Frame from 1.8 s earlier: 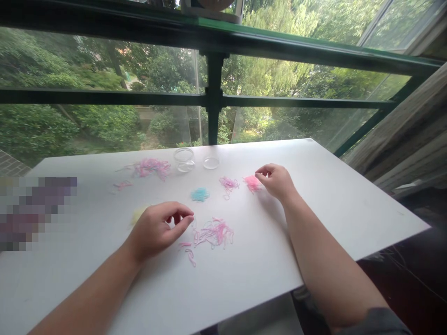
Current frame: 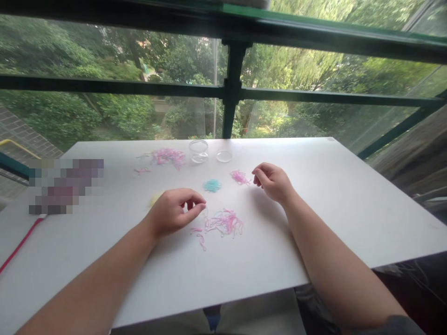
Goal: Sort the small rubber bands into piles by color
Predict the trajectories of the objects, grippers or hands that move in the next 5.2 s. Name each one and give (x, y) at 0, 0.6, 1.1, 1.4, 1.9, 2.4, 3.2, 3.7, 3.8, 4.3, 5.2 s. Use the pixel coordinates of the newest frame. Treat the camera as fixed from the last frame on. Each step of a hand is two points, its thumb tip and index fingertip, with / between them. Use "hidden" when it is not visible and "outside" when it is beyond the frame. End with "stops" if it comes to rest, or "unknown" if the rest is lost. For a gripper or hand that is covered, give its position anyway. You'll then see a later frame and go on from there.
small blue rubber band: hidden hidden hidden (226, 211) (212, 207) (206, 206) (206, 196) (204, 187) (205, 186) (209, 182) hidden
left hand: (201, 205)/(203, 207) (201, 213)/(210, 203) (204, 211)/(205, 212) (203, 210)/(203, 212) (208, 209)/(208, 212) (204, 206)/(205, 208) (204, 197)/(201, 199) (203, 189)/(203, 191) (204, 188)/(204, 189) (207, 183)/(209, 183) (212, 212)/(216, 215)
right hand: (257, 173)/(253, 177) (238, 220)/(229, 214) (237, 218)/(234, 219) (231, 214)/(229, 215) (215, 218)/(215, 214) (220, 216)/(224, 218) (225, 205)/(230, 208) (226, 204)/(231, 207) (226, 204)/(231, 207) (228, 204)/(231, 209) (228, 214)/(220, 214)

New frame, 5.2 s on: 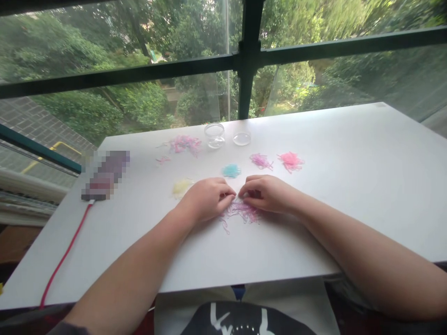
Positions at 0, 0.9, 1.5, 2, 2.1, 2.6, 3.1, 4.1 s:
small blue rubber band: (237, 195) (241, 196) (242, 195) (243, 195) (242, 194) (240, 191) (241, 192) (229, 172)
left hand: (232, 198)/(236, 201) (236, 198)/(237, 201) (239, 197)/(239, 199) (238, 195)/(238, 197) (238, 195)/(237, 195) (234, 192)/(235, 192) (237, 194)/(239, 191) (226, 176)/(227, 176)

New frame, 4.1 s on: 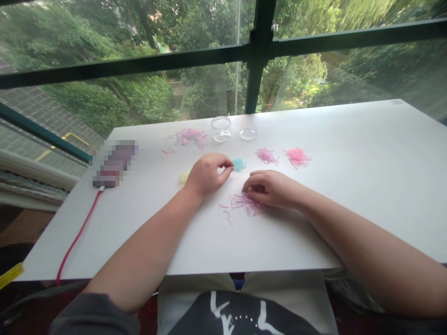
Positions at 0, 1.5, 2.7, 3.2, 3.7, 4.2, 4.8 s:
small blue rubber band: hidden (247, 186) (243, 180) (236, 172) (232, 166) hidden hidden
left hand: (230, 169)/(232, 170) (245, 191)/(241, 190) (239, 183)/(240, 183) (232, 174)/(234, 175) (231, 169)/(233, 167) (236, 201)/(238, 196) (240, 206)/(240, 197)
right hand: (252, 195)/(245, 195) (251, 186)/(251, 189) (256, 187)/(254, 189) (254, 189)/(250, 192) (257, 184)/(249, 188) (258, 200)/(254, 193) (260, 196)/(257, 197)

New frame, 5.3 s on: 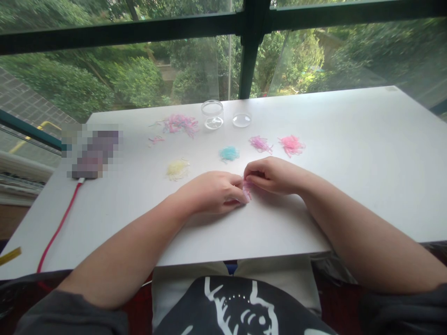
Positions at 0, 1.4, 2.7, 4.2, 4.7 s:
left hand: (240, 202)/(244, 207) (235, 178)/(237, 177) (228, 200)/(236, 180) (217, 189)/(234, 184) (237, 191)/(236, 184)
right hand: (253, 179)/(248, 183) (248, 174)/(249, 177) (256, 198)/(255, 183) (252, 179)/(250, 180) (245, 181)/(248, 178)

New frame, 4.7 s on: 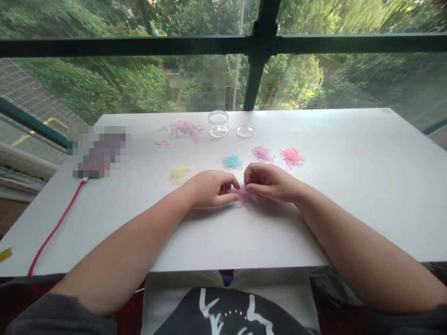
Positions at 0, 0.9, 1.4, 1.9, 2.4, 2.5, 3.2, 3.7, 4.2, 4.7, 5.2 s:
small purple rubber band: (244, 188) (244, 185) (243, 185) (242, 184) (242, 184) (241, 183) (239, 183) (238, 184) (265, 156) (267, 157) (263, 157)
left hand: (238, 199)/(238, 192) (237, 194)/(235, 194) (239, 193)/(240, 187) (239, 186)/(238, 188) (239, 186)/(237, 188) (239, 187)/(236, 189) (235, 185)/(235, 188) (235, 186)/(234, 189) (233, 177)/(232, 177) (254, 159)/(259, 152) (254, 146)/(253, 146)
right hand: (247, 190)/(250, 187) (247, 187)/(248, 179) (246, 185)/(249, 181) (244, 185)/(247, 182) (243, 184)/(246, 187) (243, 184)/(247, 187) (243, 183)/(245, 186) (247, 186)/(243, 189) (269, 157)/(266, 158) (271, 158)/(271, 159) (270, 159)/(266, 161)

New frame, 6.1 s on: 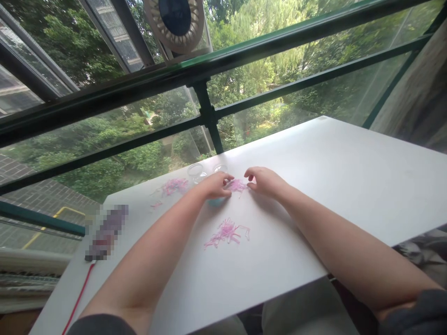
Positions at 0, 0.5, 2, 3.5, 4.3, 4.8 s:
small purple rubber band: hidden hidden (231, 220) (228, 213) (230, 213) (246, 188)
left hand: (230, 194)/(234, 180) (226, 184)/(229, 176) (222, 229)/(223, 224) (223, 217)/(224, 217) stops
right hand: (250, 183)/(245, 178) (238, 186)/(239, 182) (239, 221)/(235, 223) (235, 215)/(234, 214) (238, 212)/(235, 216) (249, 187)/(249, 189)

